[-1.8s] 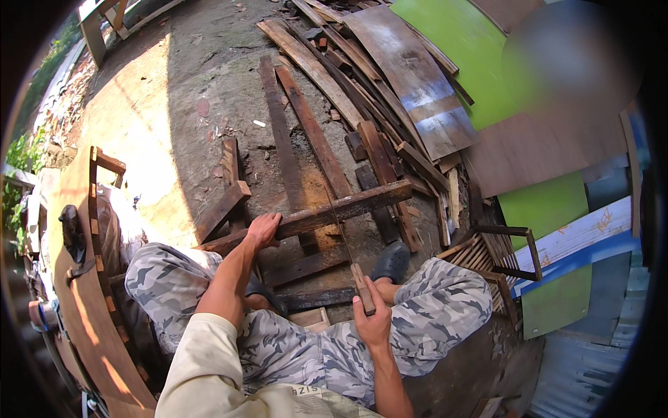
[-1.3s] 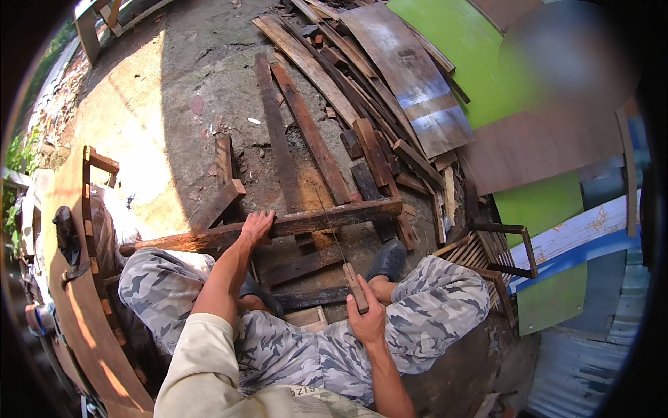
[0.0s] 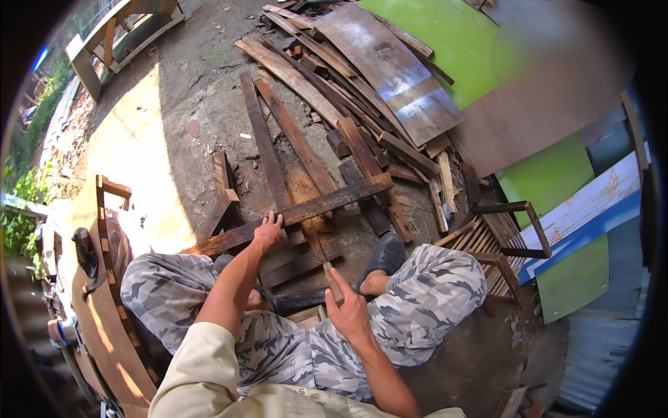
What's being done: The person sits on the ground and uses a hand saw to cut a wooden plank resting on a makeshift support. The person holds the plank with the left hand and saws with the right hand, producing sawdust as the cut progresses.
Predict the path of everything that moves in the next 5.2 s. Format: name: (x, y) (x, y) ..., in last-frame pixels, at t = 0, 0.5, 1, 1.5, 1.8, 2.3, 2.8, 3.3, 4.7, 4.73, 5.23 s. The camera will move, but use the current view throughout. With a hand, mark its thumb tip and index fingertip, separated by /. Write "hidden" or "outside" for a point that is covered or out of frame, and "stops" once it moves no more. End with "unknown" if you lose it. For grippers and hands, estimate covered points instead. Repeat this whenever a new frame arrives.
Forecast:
hand saw with wooden handle: (320, 251) (324, 246) (309, 214) (309, 206) (310, 212) (326, 252) (313, 219) (322, 236) (321, 234) (317, 221) (327, 258)
left hand: (281, 235)/(282, 216) (296, 235)/(281, 208) (305, 244)/(282, 213) (306, 223)/(282, 210) (306, 213)/(279, 216) (308, 220)/(277, 217) (309, 219)/(279, 214) (309, 223)/(280, 215) (311, 226)/(281, 217) (312, 226)/(282, 217) (308, 222)/(278, 214)
right hand: (330, 292)/(335, 270) (335, 286)/(335, 263) (319, 249)/(321, 230) (319, 231)/(322, 222) (320, 234)/(324, 226) (337, 284)/(341, 274) (327, 250)/(331, 241) (332, 269)/(336, 264) (333, 266)/(336, 261) (329, 254)/(333, 250) (340, 291)/(343, 283)

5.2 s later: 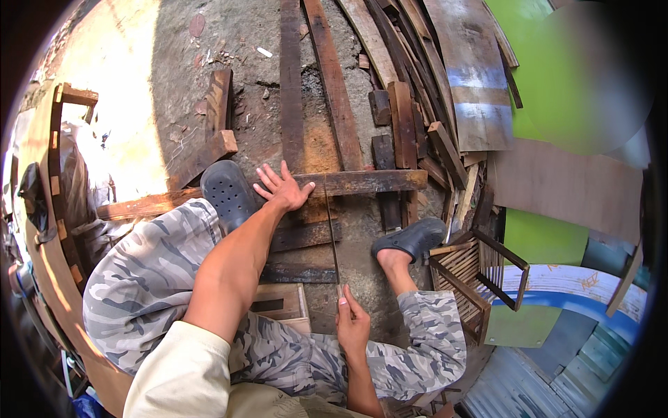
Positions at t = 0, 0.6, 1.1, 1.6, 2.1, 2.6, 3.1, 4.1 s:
hand saw with wooden handle: (334, 253) (332, 237) (325, 179) (326, 185) (330, 241) (329, 228) (326, 174) (330, 235)
right hand: (342, 299)/(344, 286) (338, 281)/(340, 269) (332, 216)/(334, 206) (332, 229)/(334, 220) (336, 288)/(341, 276) (335, 271)/(338, 259) (332, 209)/(335, 199) (337, 272)/(340, 261)

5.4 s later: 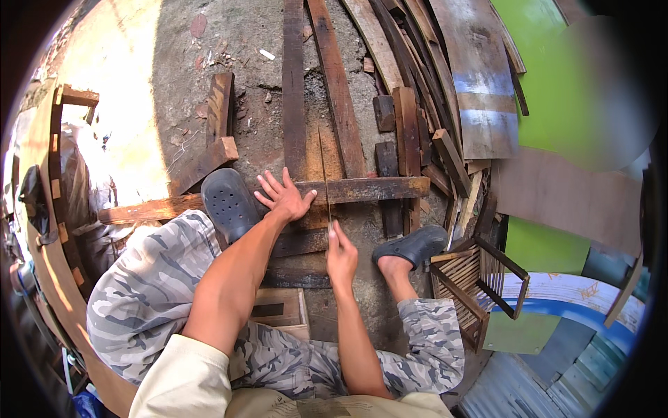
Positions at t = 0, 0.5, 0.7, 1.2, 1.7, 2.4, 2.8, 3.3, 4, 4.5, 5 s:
hand saw with wooden handle: (327, 195) (333, 246) (327, 184) (330, 234) (335, 262) (333, 256) (327, 207) (328, 173) (326, 182) (328, 182) (331, 243)
right hand: (332, 230)/(336, 220) (338, 283)/(340, 272) (332, 220)/(336, 211) (335, 275)/(338, 263) (340, 306)/(343, 293) (339, 305)/(341, 292) (332, 249)/(335, 237) (334, 207)/(336, 199) (332, 220)/(336, 208) (332, 215)/(335, 207) (335, 285)/(337, 272)

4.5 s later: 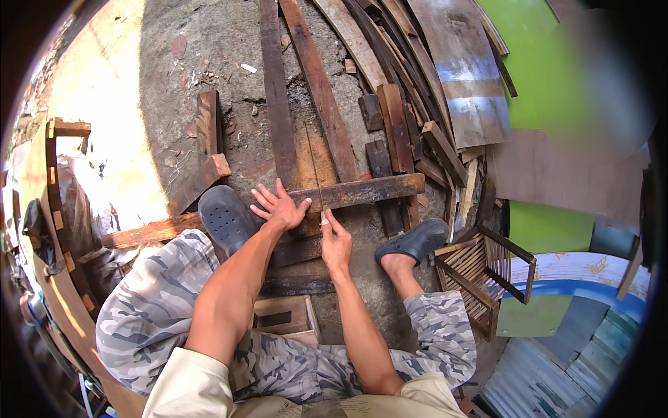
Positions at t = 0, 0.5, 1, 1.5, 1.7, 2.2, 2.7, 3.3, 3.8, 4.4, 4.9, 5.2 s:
hand saw with wooden handle: (318, 187) (327, 248) (331, 263) (319, 216) (331, 265) (324, 237) (313, 183) (318, 181) (318, 210) (329, 257) (326, 249) (318, 207)
right hand: (326, 220)/(328, 211) (336, 289)/(337, 276) (341, 302)/(343, 290) (327, 254)/(328, 243) (338, 307)/(340, 295) (334, 275)/(337, 261) (322, 218)/(324, 208) (326, 218)/(328, 209) (328, 246)/(330, 234) (338, 296)/(338, 284) (336, 294)/(341, 279) (325, 246)/(328, 234)

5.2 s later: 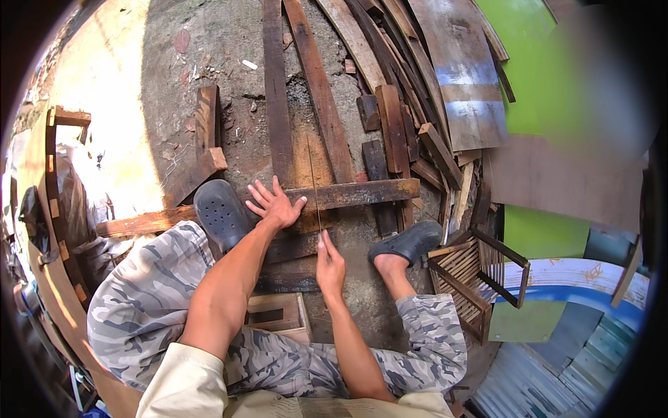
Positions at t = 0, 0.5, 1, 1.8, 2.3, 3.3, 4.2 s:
hand saw with wooden handle: (316, 205) (327, 268) (320, 236) (326, 263) (317, 215) (322, 251) (336, 284)
right hand: (321, 243)/(325, 232) (334, 310)/(335, 296) (326, 275)/(331, 262) (332, 305)/(336, 291) (324, 254)/(326, 242) (325, 289)/(329, 277) (340, 326)/(345, 308)

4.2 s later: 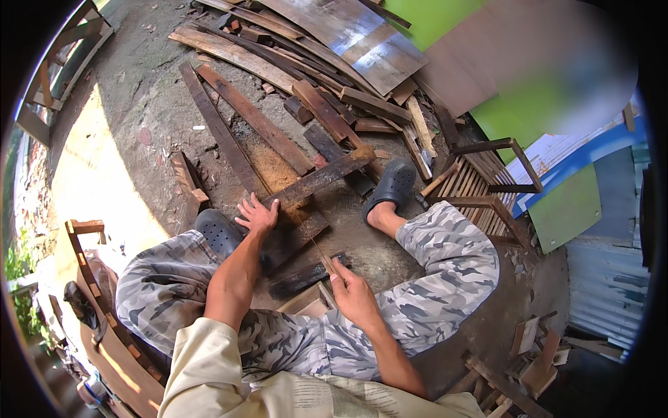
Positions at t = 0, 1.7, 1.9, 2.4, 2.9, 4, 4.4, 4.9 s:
hand saw with wooden handle: (312, 240) (344, 226) (340, 227) (313, 236) (310, 238) (278, 195) (292, 220) (286, 203)
left hand: (277, 202)/(250, 195) (267, 227)/(250, 204) (267, 221)/(251, 199) (267, 218)/(248, 196) (265, 209)/(258, 193) (265, 208)/(263, 209) (267, 214)/(264, 215) (266, 209)/(264, 210)
right hand: (333, 275)/(336, 261) (364, 282)/(369, 254) (366, 285)/(367, 255) (346, 289)/(343, 257) (336, 289)/(338, 259) (291, 226)/(295, 206) (310, 261)/(311, 235) (300, 236)/(300, 212)

